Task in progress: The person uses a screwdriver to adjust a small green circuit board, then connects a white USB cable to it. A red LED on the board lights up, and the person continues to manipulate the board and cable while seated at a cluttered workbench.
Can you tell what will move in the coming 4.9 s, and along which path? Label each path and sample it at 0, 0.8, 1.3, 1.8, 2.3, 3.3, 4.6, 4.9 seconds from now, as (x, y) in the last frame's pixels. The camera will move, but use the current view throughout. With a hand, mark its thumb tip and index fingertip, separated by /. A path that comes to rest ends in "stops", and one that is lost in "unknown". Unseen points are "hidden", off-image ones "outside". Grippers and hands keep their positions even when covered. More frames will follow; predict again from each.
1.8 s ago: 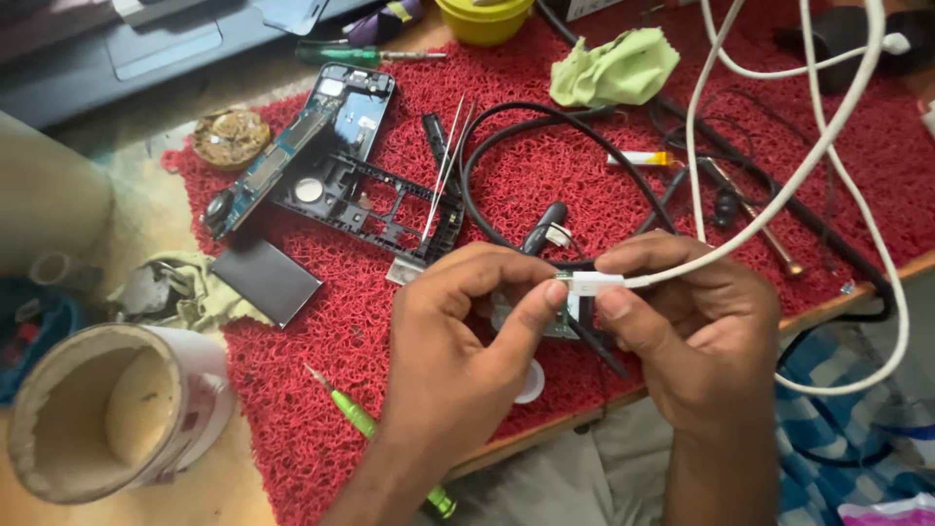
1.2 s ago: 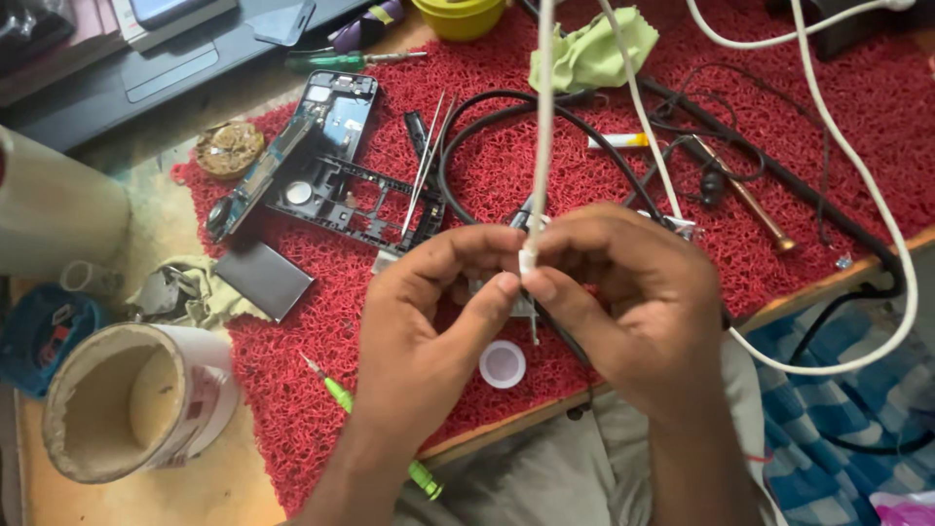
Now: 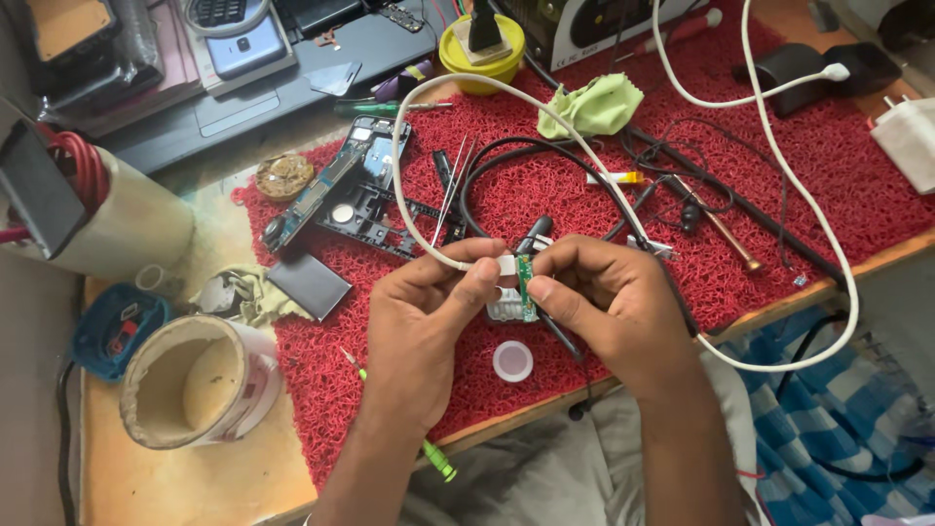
small green circuit board: (526, 285) (525, 306) (531, 298) (524, 287) (512, 272) (509, 278) (512, 288) (511, 287)
white USB cable: (397, 146) (412, 156) (436, 139) (499, 134) (581, 124) (578, 132) (595, 139) (593, 139)
left hand: (488, 269)/(497, 249) (493, 274)/(506, 255) (526, 314)/(514, 242) (525, 312)/(492, 226) (507, 289)/(472, 227) (501, 287)/(461, 277) (504, 299)/(445, 332) (504, 299)/(441, 334)
right hand: (533, 290)/(531, 286) (538, 294)/(530, 291) (542, 282)/(535, 288) (553, 270)/(544, 271) (541, 273)/(540, 277) (540, 281)/(536, 285) (544, 296)/(526, 275) (545, 294)/(525, 278)

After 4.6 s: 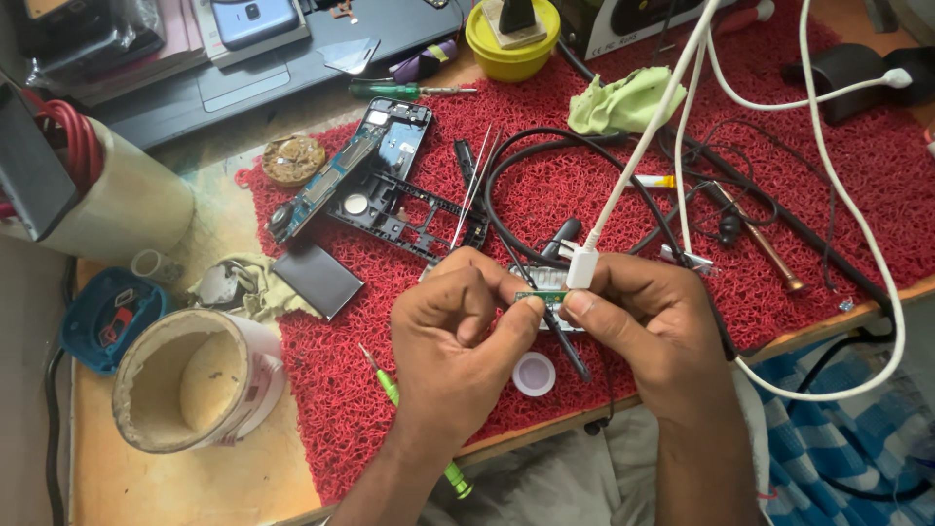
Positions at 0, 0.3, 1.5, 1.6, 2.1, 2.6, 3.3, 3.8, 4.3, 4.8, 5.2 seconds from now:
small green circuit board: (544, 297) (542, 296) (607, 378) (617, 376) (587, 352) (608, 348) (670, 367) (615, 348) (590, 339) (576, 324) (636, 376)
white USB cable: (646, 139) (644, 139) (756, 254) (750, 265) (721, 251) (728, 245) (770, 226) (629, 203) (571, 174) (534, 153) (507, 167)
black neckband earphones: (491, 207) (491, 207) (491, 207) (491, 207) (491, 207) (491, 207) (491, 207) (491, 207) (491, 207) (574, 249) (584, 255)
left hand: (535, 309)/(470, 343) (535, 310)/(466, 345) (565, 367)/(534, 384) (559, 366)/(533, 378) (536, 346)/(533, 346) (520, 331)/(521, 326) (548, 341)/(552, 319) (568, 355)/(582, 306) (555, 364)/(568, 307) (555, 342)/(552, 294) (586, 325)/(573, 310)
right hand: (576, 306)/(556, 283) (577, 304)/(555, 285) (647, 407)/(643, 381) (666, 390)/(659, 366) (626, 380)/(638, 330) (664, 378)/(662, 354) (722, 410)/(698, 420) (613, 273)/(588, 309) (604, 272)/(561, 330) (692, 342)/(661, 291) (697, 423)/(667, 379)

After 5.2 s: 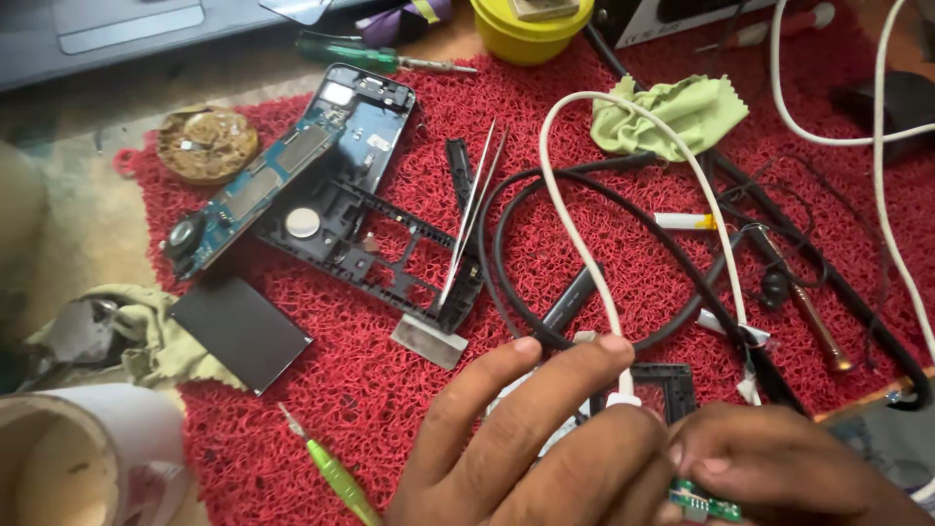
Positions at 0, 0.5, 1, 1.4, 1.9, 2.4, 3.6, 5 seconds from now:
small green circuit board: (704, 504) (694, 504) (664, 467) (655, 453) (644, 437) (666, 445) (640, 411) (645, 425)
white USB cable: (562, 212) (547, 214) (575, 230) (561, 231) (581, 222) (582, 222) (596, 217) (632, 219)
left hand: (673, 466)/(665, 452) (669, 448)/(657, 449) (668, 466)/(638, 435) (665, 465)/(630, 433) (646, 442)/(625, 421) (659, 462)/(637, 418) (633, 414)/(619, 392) (644, 418)/(619, 399)
right hand: outside/(713, 477) outside/(703, 490) (667, 512)/(655, 435) (726, 522)/(662, 421) (683, 460)/(725, 408) (684, 462)/(697, 411) (651, 440)/(670, 381) (653, 449)/(666, 395)

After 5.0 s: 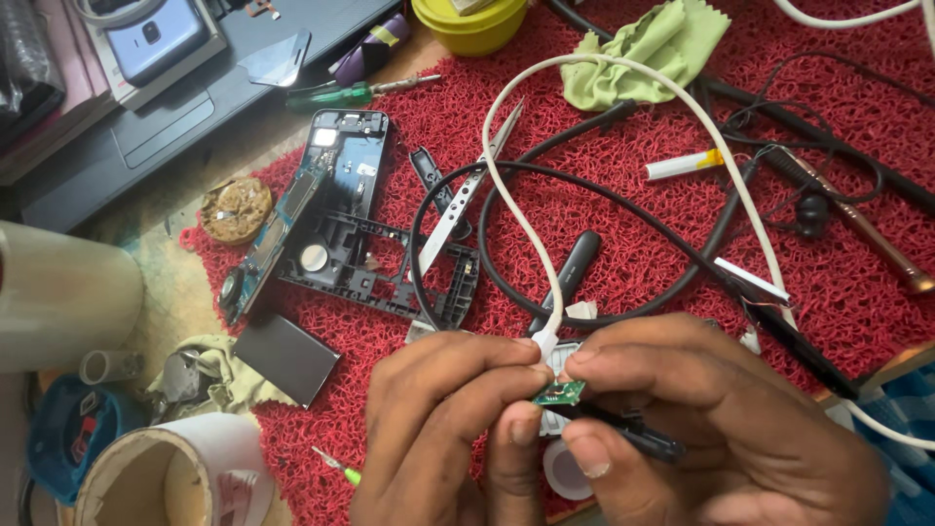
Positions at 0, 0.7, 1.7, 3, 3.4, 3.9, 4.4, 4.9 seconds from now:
small green circuit board: (560, 393) (574, 394) (587, 401) (584, 394) (583, 389) (587, 387) (594, 381) (598, 387)
white USB cable: (503, 190) (488, 175) (457, 191) (434, 194) (425, 193) (431, 190) (454, 185) (455, 187)
black neckband earphones: (621, 317) (615, 313) (587, 326) (576, 334) (577, 328) (577, 331) (579, 328) (590, 314)
left hand: (541, 388)/(530, 370) (556, 391)/(545, 372) (560, 405)/(538, 379) (522, 418)/(494, 421) (518, 402)/(479, 409) (508, 396)/(468, 392) (516, 393)/(467, 394) (520, 412)/(470, 402)
right hand: (581, 416)/(587, 359) (584, 420)/(596, 360) (616, 427)/(609, 368) (635, 401)/(632, 363) (643, 402)/(631, 361) (649, 399)/(638, 361) (668, 391)/(661, 354) (673, 385)/(668, 352)

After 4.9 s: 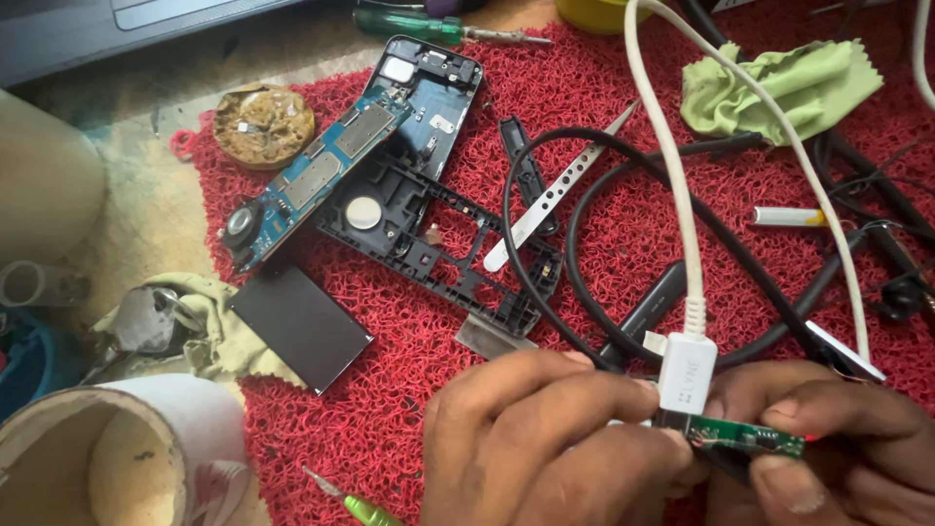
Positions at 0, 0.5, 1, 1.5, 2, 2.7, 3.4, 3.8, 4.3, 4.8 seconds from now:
small green circuit board: (738, 435) (731, 451) (730, 445) (742, 446) (744, 448) (759, 449) (737, 488) (729, 487) (717, 483) (718, 486)
white USB cable: (679, 183) (714, 190) (676, 177) (711, 177) (760, 177) (769, 179) (738, 193) (744, 200) (779, 205) (771, 211)
black neckband earphones: (738, 355) (742, 350) (740, 356) (754, 357) (763, 347) (784, 323) (696, 368) stops
left hand: (698, 457)/(672, 442) (689, 463)/(674, 440) (708, 473)/(717, 450) (696, 468)/(707, 452) (707, 437)/(715, 446) (711, 435)/(714, 447) (681, 437)/(668, 440) (674, 471)/(665, 442) (662, 474)/(651, 462) (640, 469)/(624, 458)
right hand: (765, 437)/(771, 404) (748, 466)/(777, 434) (749, 470)/(770, 422) (758, 476)/(781, 428) (756, 469)/(780, 430) unknown

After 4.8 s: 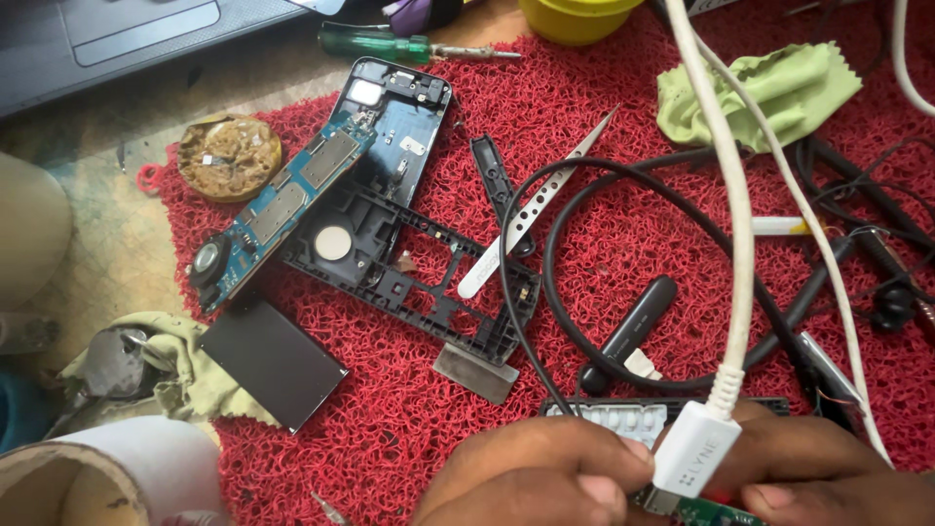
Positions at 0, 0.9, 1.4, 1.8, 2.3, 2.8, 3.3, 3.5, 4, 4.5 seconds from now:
small green circuit board: (709, 513) (690, 516) (692, 518) (674, 505) (673, 505) (680, 494) (672, 487) (670, 493) (669, 501) (673, 490)
white USB cable: (742, 234) (630, 243) (634, 245) (627, 239) (647, 241) (559, 246) (569, 254) (575, 255) (589, 257) (564, 254)
black neckband earphones: (679, 386) (692, 391) (696, 391) (694, 389) (698, 393) (684, 391) (686, 391) (682, 389) (689, 387) (692, 393)
left hand: (620, 510)/(603, 500) (627, 500)/(560, 388) (561, 472)/(569, 397) (609, 482)/(556, 378) (515, 454)/(546, 377) (633, 486)/(559, 385) (628, 488)/(599, 408) (622, 483)/(607, 412) (634, 489)/(603, 418) (625, 473)/(594, 406)
right hand: (766, 502)/(724, 485) outside/(734, 489) outside/(737, 482) (738, 524)/(722, 478) outside/(718, 476) (696, 511)/(738, 464) (715, 492)/(717, 461) outside/(712, 461) (675, 518)/(705, 464) outside/(724, 464)

